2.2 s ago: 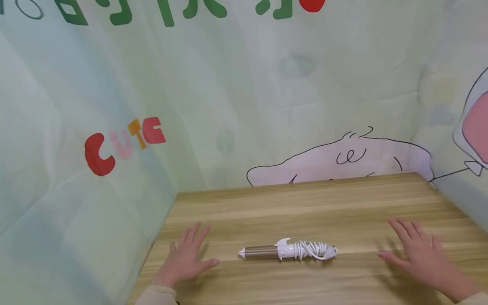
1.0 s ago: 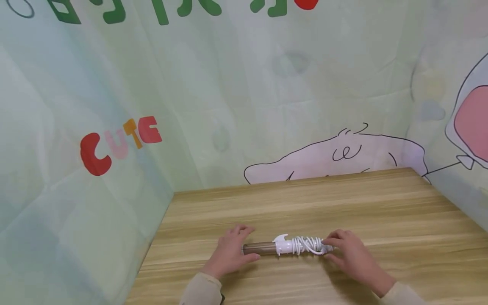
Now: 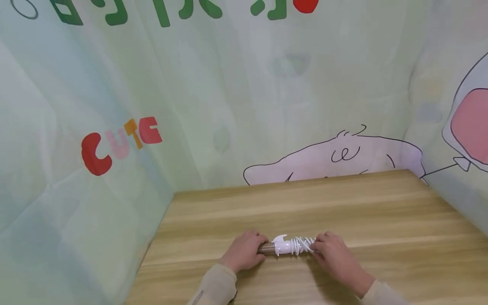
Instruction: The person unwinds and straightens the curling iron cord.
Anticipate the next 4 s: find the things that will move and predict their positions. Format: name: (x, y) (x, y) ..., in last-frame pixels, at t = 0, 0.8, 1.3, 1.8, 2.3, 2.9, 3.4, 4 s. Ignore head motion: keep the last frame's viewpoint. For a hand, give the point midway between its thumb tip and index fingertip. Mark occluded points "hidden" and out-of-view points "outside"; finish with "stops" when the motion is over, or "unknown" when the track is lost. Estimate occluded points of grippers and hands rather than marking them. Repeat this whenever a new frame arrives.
white curling iron with cord: (284, 247) (286, 248) (287, 249) (287, 253) (285, 235) (284, 229) (282, 229) (278, 234)
left hand: (258, 248) (262, 247) (261, 246) (260, 248) (258, 234) (259, 228) (255, 229) (251, 233)
right hand: (301, 250) (303, 249) (310, 238) (322, 231) (316, 253) (298, 268) (302, 236) (312, 220)

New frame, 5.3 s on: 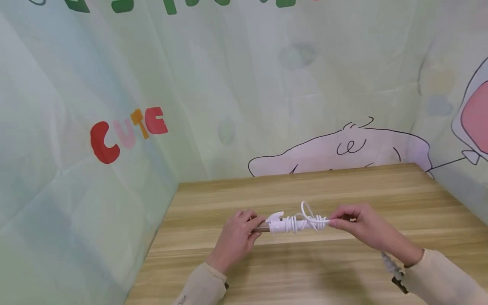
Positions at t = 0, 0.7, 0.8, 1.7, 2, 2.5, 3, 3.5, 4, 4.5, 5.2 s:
right hand: (319, 222) (327, 223) (325, 225) (307, 225) (311, 215) (327, 210) (313, 260) (323, 218) (319, 248) (283, 240) (280, 237)

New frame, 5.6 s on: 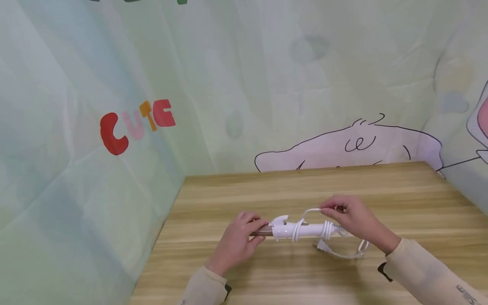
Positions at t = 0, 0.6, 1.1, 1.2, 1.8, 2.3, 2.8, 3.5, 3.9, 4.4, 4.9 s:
white curling iron with cord: (284, 230) (282, 228) (286, 223) (288, 223) (280, 223) (282, 229) (279, 221) (277, 229) (276, 228) (278, 221) (280, 219)
right hand: (309, 212) (311, 234) (289, 235) (281, 237) (294, 238) (319, 204) (309, 239) (309, 233) (322, 215) (304, 214) (270, 225)

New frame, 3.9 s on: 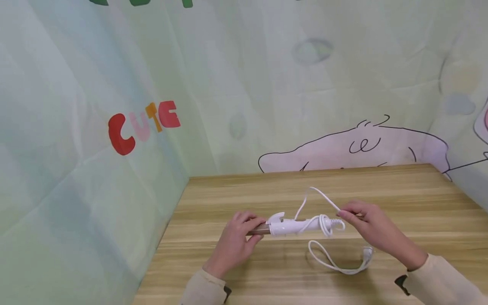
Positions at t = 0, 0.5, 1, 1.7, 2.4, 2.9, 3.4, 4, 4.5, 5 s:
white curling iron with cord: (281, 228) (282, 221) (284, 219) (277, 215) (275, 216) (275, 229) (284, 258) (279, 231) (277, 220) (277, 221)
left hand: (256, 227) (257, 222) (260, 219) (251, 217) (248, 220) (248, 230) (259, 252) (256, 234) (254, 225) (252, 225)
right hand: (326, 216) (309, 215) (274, 226) (295, 239) (306, 264) (333, 213) (346, 193) (330, 225) (300, 245) (293, 233)

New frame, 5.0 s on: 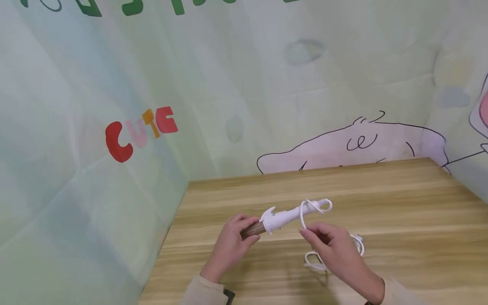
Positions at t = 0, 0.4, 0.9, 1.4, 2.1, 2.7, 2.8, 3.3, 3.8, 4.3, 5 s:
white curling iron with cord: (274, 221) (272, 218) (269, 227) (278, 260) (269, 226) (271, 224) (271, 224) (268, 227) (274, 246) (275, 246) (234, 195)
left hand: (251, 226) (248, 224) (243, 231) (254, 254) (247, 233) (248, 230) (249, 229) (244, 229) (248, 242) (251, 243) (215, 209)
right hand: (290, 233) (295, 254) (306, 237) (334, 194) (312, 232) (288, 229) (288, 227) (294, 241) (308, 225) (310, 223) (316, 235)

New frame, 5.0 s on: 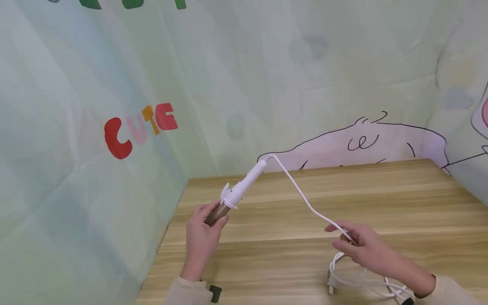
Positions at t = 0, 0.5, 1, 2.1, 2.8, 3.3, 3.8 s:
white curling iron with cord: (235, 194) (209, 189) (187, 182) (157, 183) (236, 216) (253, 226) (262, 232)
left hand: (216, 208) (192, 204) (172, 201) (152, 203) (227, 231) (242, 242) (250, 248)
right hand: (318, 236) (357, 221) (378, 223) (445, 188) (370, 181) (367, 197) (376, 238)

